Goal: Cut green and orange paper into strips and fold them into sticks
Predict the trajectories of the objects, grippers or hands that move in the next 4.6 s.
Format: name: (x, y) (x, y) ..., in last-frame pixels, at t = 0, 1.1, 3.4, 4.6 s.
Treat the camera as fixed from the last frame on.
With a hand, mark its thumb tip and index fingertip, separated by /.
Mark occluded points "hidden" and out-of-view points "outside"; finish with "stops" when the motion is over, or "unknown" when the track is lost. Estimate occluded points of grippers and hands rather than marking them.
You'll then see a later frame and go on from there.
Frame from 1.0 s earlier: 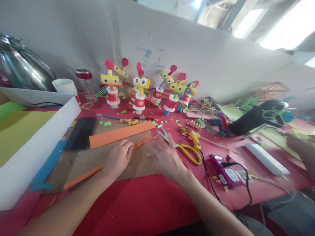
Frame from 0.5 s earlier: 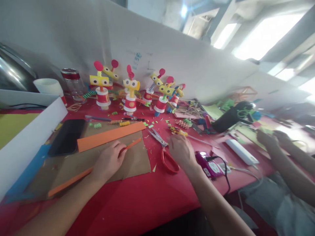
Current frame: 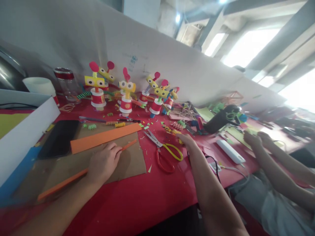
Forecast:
narrow folded orange paper strip: (87, 171) (87, 172) (73, 162) (91, 148)
yellow hot glue gun: hidden (140, 145) hidden (179, 136)
left hand: (121, 150)/(121, 150) (119, 150)/(120, 152) (101, 145)/(109, 144) (118, 149)/(122, 149)

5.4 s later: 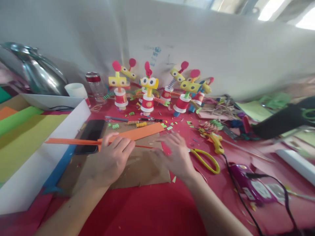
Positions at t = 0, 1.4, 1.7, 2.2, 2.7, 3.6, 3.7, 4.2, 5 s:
narrow folded orange paper strip: (100, 143) (157, 143) (159, 142) (144, 146) (143, 148) (138, 155) (137, 155) (138, 154) (142, 153)
yellow hot glue gun: (215, 141) (215, 141) (215, 141) (215, 141) (216, 139) (163, 151) (162, 150) (168, 145) (180, 136)
left hand: (125, 147)/(133, 147) (145, 159)/(142, 165) (141, 163)/(141, 154) (136, 153)/(137, 150) (136, 153)/(136, 150) unknown
right hand: (155, 146)/(156, 144) (146, 150)/(149, 162) (150, 144)/(152, 153) (154, 148)/(152, 145) (212, 138)/(214, 137) (165, 159)/(168, 157) (165, 157)/(167, 155) (169, 151)/(172, 145) (181, 143)/(183, 138)

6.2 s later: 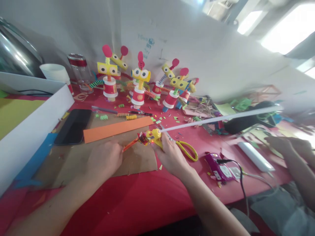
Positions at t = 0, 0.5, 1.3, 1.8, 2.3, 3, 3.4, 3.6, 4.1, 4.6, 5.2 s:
narrow folded orange paper strip: (126, 148) (129, 145) (131, 143) (127, 141) (134, 140) (129, 142) (80, 147) (125, 143) (123, 132) (124, 139) (124, 143)
yellow hot glue gun: (153, 136) (167, 128) (170, 127) (192, 131) (194, 133) (194, 133) (194, 133) (194, 133) (194, 133) (194, 133) (190, 132)
left hand: (121, 148)/(119, 155) (120, 148)/(120, 154) (124, 150)/(128, 147) (119, 144)/(121, 147) (130, 142)/(128, 145) (124, 144)/(129, 144) (114, 137)/(122, 136) (126, 143)/(131, 143) (116, 142)/(116, 132) (121, 142)/(126, 141) (121, 145)/(126, 140)
right hand: (154, 143)/(155, 137) (166, 134)/(169, 131) (169, 134)/(171, 131) (189, 131)/(191, 131) (136, 137)/(136, 139) (140, 139)/(136, 138) (164, 125)/(160, 124) (141, 140)/(137, 139) (158, 128)/(153, 128) (154, 131)/(144, 125) (187, 133)/(192, 132)

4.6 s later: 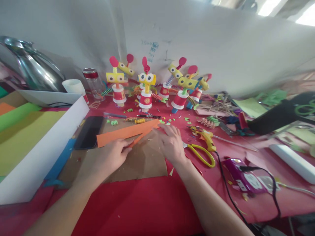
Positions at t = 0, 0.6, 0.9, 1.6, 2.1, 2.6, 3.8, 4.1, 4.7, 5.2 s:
narrow folded orange paper strip: (133, 144) (133, 148) (133, 147) (130, 147) (129, 149) (127, 150) (130, 150) (135, 147) (130, 149) (135, 138)
yellow hot glue gun: (207, 138) (203, 135) (205, 136) (190, 129) (155, 144) (145, 151) (153, 145) (140, 155) (154, 146) (174, 142)
left hand: (130, 147)/(135, 145) (130, 150)/(135, 144) (129, 146)/(131, 138) (121, 157)/(120, 155) (120, 157)/(120, 156) (119, 157)/(120, 156) (121, 157)/(120, 156) (120, 157)/(120, 156) (121, 157)/(120, 156) (123, 148)/(124, 149)
right hand: (162, 135)/(152, 129) (201, 136)/(207, 134) (205, 138)/(212, 137) (185, 139)/(186, 136) (156, 153)/(157, 150) (147, 158)/(150, 159) (155, 153)/(158, 150) (144, 163)/(148, 159) (155, 154)/(157, 153) unknown

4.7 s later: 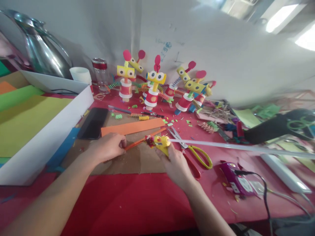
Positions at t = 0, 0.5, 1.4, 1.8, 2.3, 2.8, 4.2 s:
narrow folded orange paper strip: (134, 144) (140, 134) (150, 130) (148, 136) (142, 137) (163, 130) (131, 116)
yellow hot glue gun: (160, 142) (177, 141) (205, 140) stops
left hand: (124, 151)/(123, 150) (128, 142)/(128, 143) (130, 141)/(130, 142) (131, 143)/(132, 145) (138, 142)/(138, 140) (135, 140)/(133, 146) (118, 126)/(120, 133)

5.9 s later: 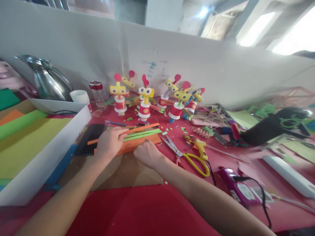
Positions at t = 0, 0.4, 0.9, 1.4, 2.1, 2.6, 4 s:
wide orange paper strip: hidden (131, 146) (124, 157) (122, 161) (125, 159) (124, 159) (115, 161)
left hand: (125, 133)/(128, 130) (128, 148)/(130, 147) (118, 165)/(118, 169) (116, 166)/(113, 169) (129, 161)/(125, 166) (129, 162)/(130, 157) (99, 167)/(95, 173)

